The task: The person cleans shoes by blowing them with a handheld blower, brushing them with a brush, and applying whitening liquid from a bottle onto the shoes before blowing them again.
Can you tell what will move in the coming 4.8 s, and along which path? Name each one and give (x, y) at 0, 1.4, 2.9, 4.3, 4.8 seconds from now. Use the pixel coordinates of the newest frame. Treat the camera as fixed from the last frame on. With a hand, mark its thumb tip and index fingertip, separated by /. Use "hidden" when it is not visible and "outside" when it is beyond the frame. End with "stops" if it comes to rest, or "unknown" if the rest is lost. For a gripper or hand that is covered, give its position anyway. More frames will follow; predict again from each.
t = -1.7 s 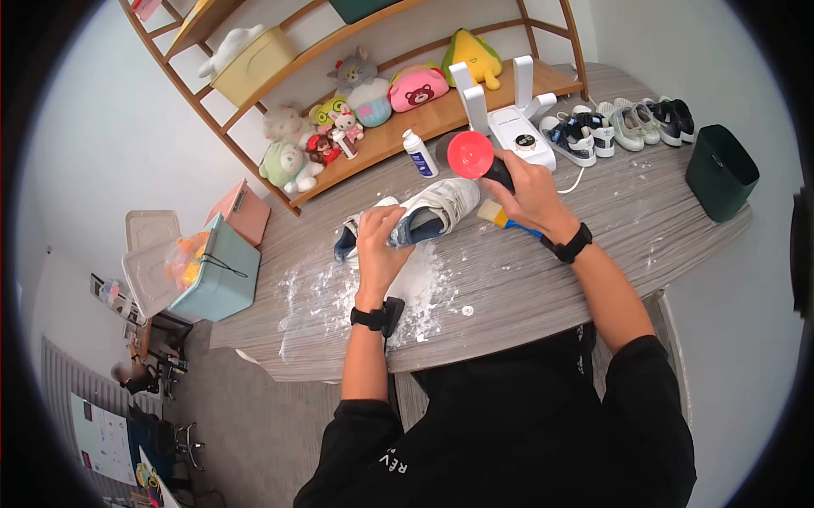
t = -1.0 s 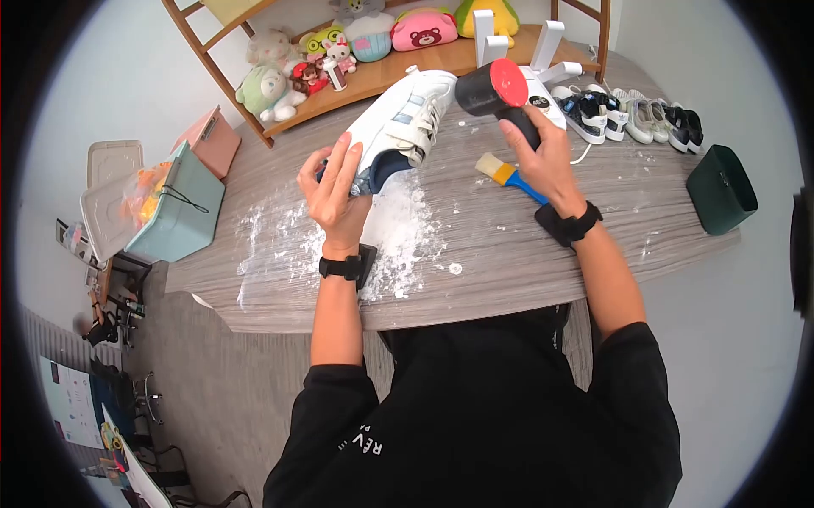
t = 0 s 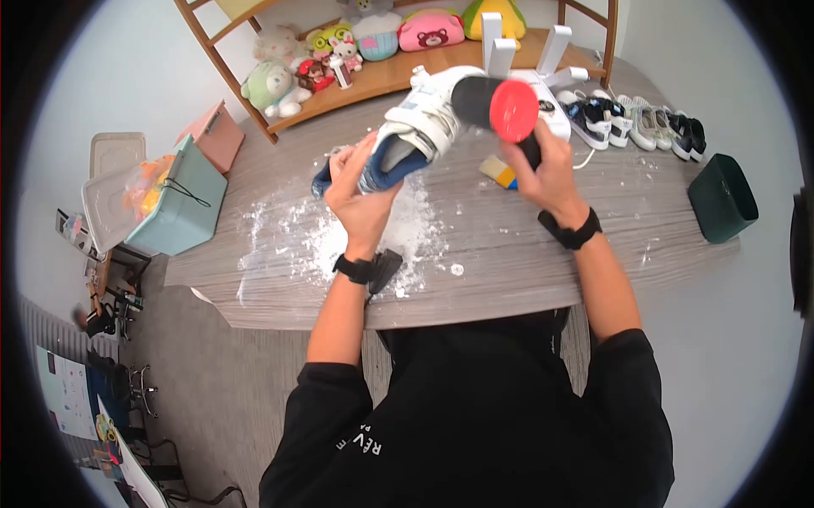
black and red handheld blower: (501, 110) (484, 122) (495, 111) (435, 173) (451, 150)
left hand: (397, 172)/(377, 135) (397, 174)/(387, 141) (403, 159)/(397, 162) (393, 160)/(400, 161) (414, 163)/(411, 173)
right hand: (503, 145)/(509, 120) (488, 167)/(491, 136) (488, 146)/(502, 118) (451, 199)/(454, 160) (465, 181)/(470, 143)

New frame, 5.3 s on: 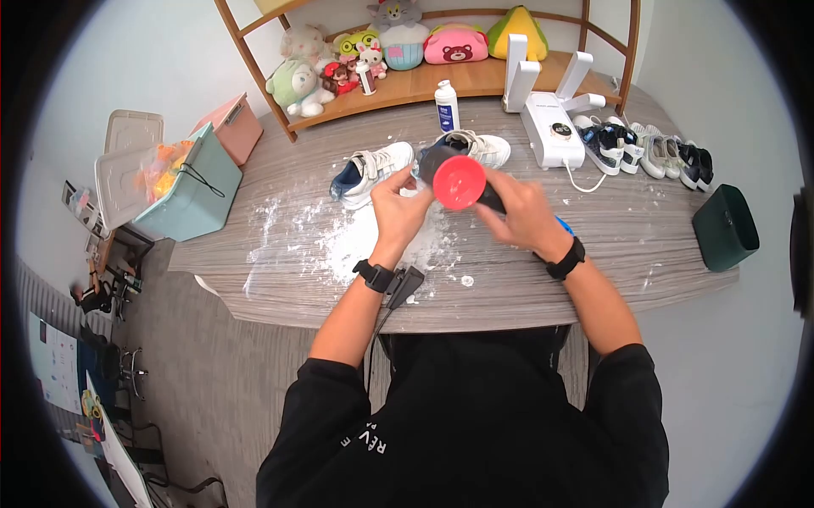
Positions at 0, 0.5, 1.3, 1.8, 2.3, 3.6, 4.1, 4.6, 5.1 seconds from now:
white sneaker with blue lining: (468, 147) (419, 169) (455, 186) (442, 180) (440, 204) (421, 202) (421, 202) (421, 202) (432, 186)
black and red handheld blower: (458, 180) (482, 173) (496, 139) (470, 203) (455, 172) (428, 155) (425, 152) (456, 161) (469, 128)
left hand: (438, 179)/(428, 174) (427, 180)/(415, 147) (455, 220)/(451, 185) (423, 194)/(426, 184) (437, 211)/(428, 172) (389, 189)/(398, 168) (392, 186)/(397, 169) (406, 180)/(405, 169) (444, 202)/(425, 177)
right hand: (471, 206)/(476, 167) (491, 202)/(495, 166) (505, 168)/(515, 146) (496, 224)/(488, 193) (479, 191)/(470, 163) (450, 167)/(446, 145) (446, 161)/(444, 141) (478, 178)/(477, 158) (485, 142)/(481, 135)

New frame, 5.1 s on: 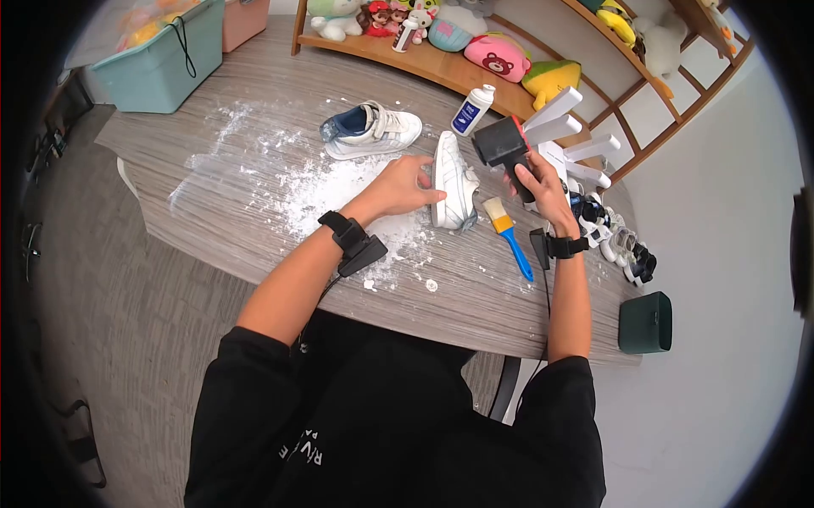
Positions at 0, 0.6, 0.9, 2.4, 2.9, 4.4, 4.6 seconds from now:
black and red handheld blower: (504, 146) (474, 125) (480, 144) (492, 138) (494, 147) (495, 176) (501, 182)
left hand: (444, 200)/(430, 164) (427, 195)/(432, 170) (425, 194)/(430, 169) (412, 159)/(415, 141) stops
right hand: (513, 167)/(508, 157) (482, 146)/(488, 135) (491, 163)/(489, 158) (501, 158)/(504, 148) (506, 171)/(510, 156) (500, 195)/(500, 186) (506, 198)/(503, 195)

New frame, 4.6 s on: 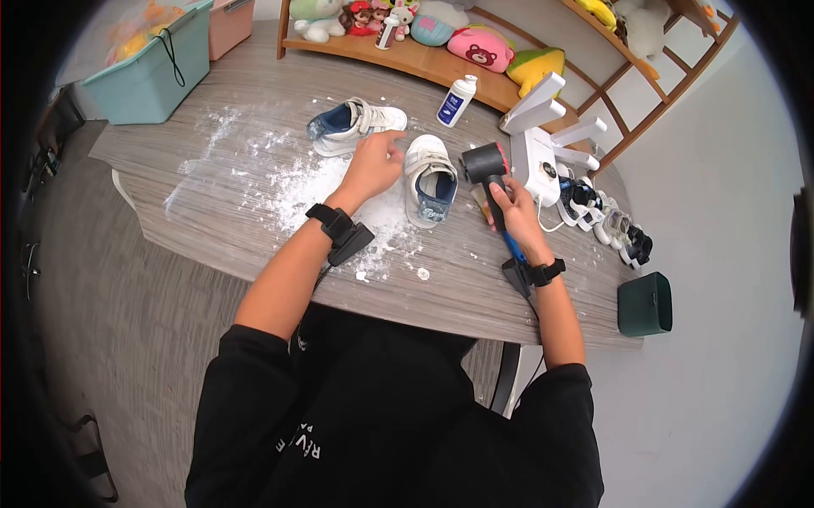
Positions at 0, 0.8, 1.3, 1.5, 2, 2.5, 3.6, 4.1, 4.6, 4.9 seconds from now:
white sneaker with blue lining: (430, 180) (438, 184) (444, 192) (451, 197) (459, 198) (452, 192) (437, 192) (435, 190) (385, 55) (347, 90)
black and red handheld blower: (487, 169) (494, 204) (499, 228) (505, 209) (504, 222) (497, 228) (548, 248) (568, 146) (561, 160) (549, 158)
left hand: (400, 154)/(404, 133) (401, 187)/(403, 181) (437, 219)/(433, 209) (446, 220)/(439, 213) (455, 215)/(453, 214) (455, 212)/(457, 213) (414, 201)/(422, 203) (396, 208)/(386, 162) (350, 78)/(340, 48) (317, 103)/(313, 85)
right hand: (493, 184)/(491, 181) (497, 218)/(484, 219) (509, 252)/(498, 243) (511, 231)/(500, 225) (501, 237)/(491, 236) (489, 235)/(478, 239) (549, 255)/(532, 248) (558, 171)/(554, 166) (554, 179)/(546, 171) (547, 181)/(539, 179)

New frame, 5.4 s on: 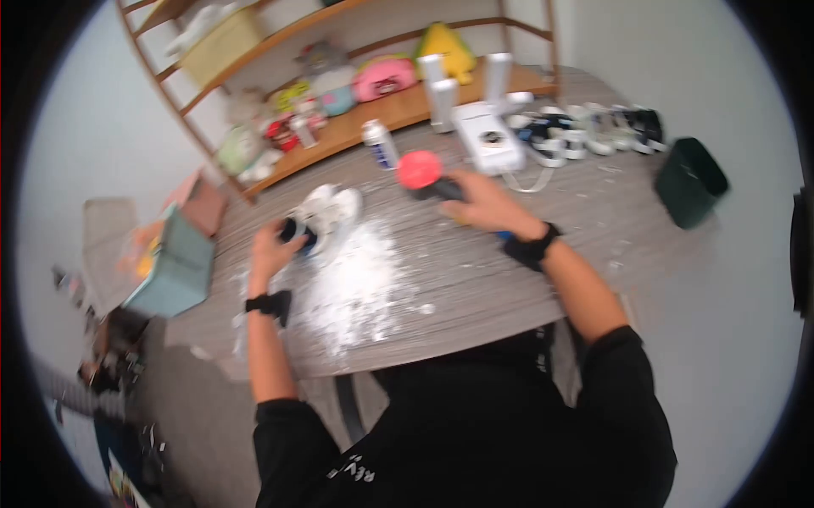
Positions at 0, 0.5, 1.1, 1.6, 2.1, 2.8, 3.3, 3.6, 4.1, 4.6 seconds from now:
white sneaker with blue lining: (309, 210) (300, 215) (287, 235) (304, 276) (298, 291) stops
white sneaker with blue lining: (332, 222) (326, 230) (318, 245) (350, 288) (346, 293) (331, 265) (366, 176) (366, 178) (349, 177) (366, 183)
black and red handheld blower: (425, 177) (409, 209) (414, 221) stops
brush with blue handle: (504, 234) (504, 234) (504, 234) (491, 200) (467, 181) (433, 192) (446, 121) (464, 121) (414, 170) (442, 141)
left hand: (300, 240)/(281, 222) (301, 242)/(290, 241) (300, 258)/(288, 262) (323, 302)/(312, 305) (359, 340)/(297, 324) (322, 291)/(312, 278) (353, 203)/(345, 186) (358, 209)/(343, 192) (348, 207)/(331, 198) (356, 212)/(336, 193)
right hand: (444, 207)/(442, 182) (448, 220)/(438, 202) (469, 184)/(479, 170) (504, 209)/(508, 200) (491, 196)/(486, 185) (455, 214)/(450, 195) (465, 120)/(458, 118) (486, 116)/(477, 119) (429, 179)/(423, 168) (455, 148)/(450, 139)

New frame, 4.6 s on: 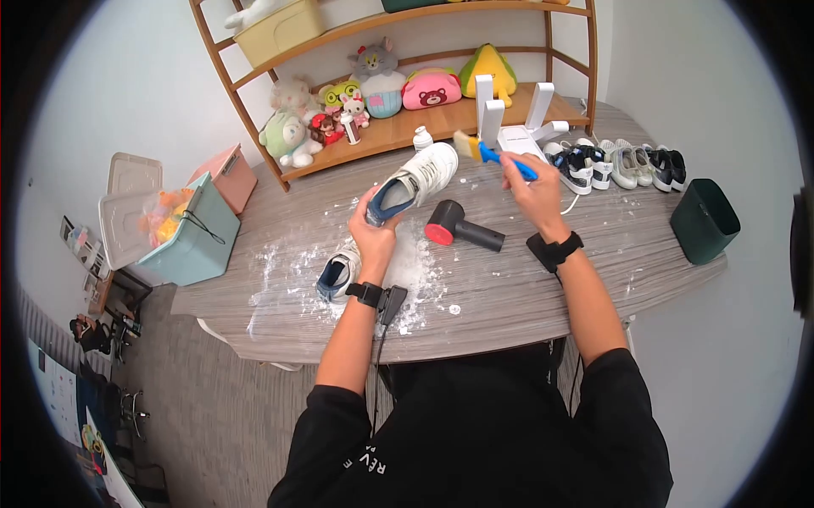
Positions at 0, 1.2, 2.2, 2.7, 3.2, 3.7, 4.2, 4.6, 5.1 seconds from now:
white sneaker with blue lining: (413, 183) (426, 209) (400, 191) (401, 190) (407, 182) (407, 182) (404, 175) (406, 175) (404, 184)
brush with blue handle: (491, 155) (469, 179) (455, 198) (476, 169) (451, 194) (476, 162) (431, 217) (447, 188) (460, 177)
left hand: (401, 208)/(384, 188) (406, 228)/(424, 207) (378, 219)/(385, 190) (378, 223)/(389, 193) (397, 215)/(380, 191) (398, 207)/(388, 194) (392, 205)/(391, 199) (397, 202)/(396, 198) (388, 198)/(380, 195)
right hand: (504, 162)/(500, 154) (482, 179)/(475, 178) (463, 201)/(457, 194) (499, 160)/(485, 169) (461, 204)/(458, 189) (488, 172)/(482, 164) (443, 234)/(439, 217) (459, 206)/(456, 189) (473, 191)/(470, 178)

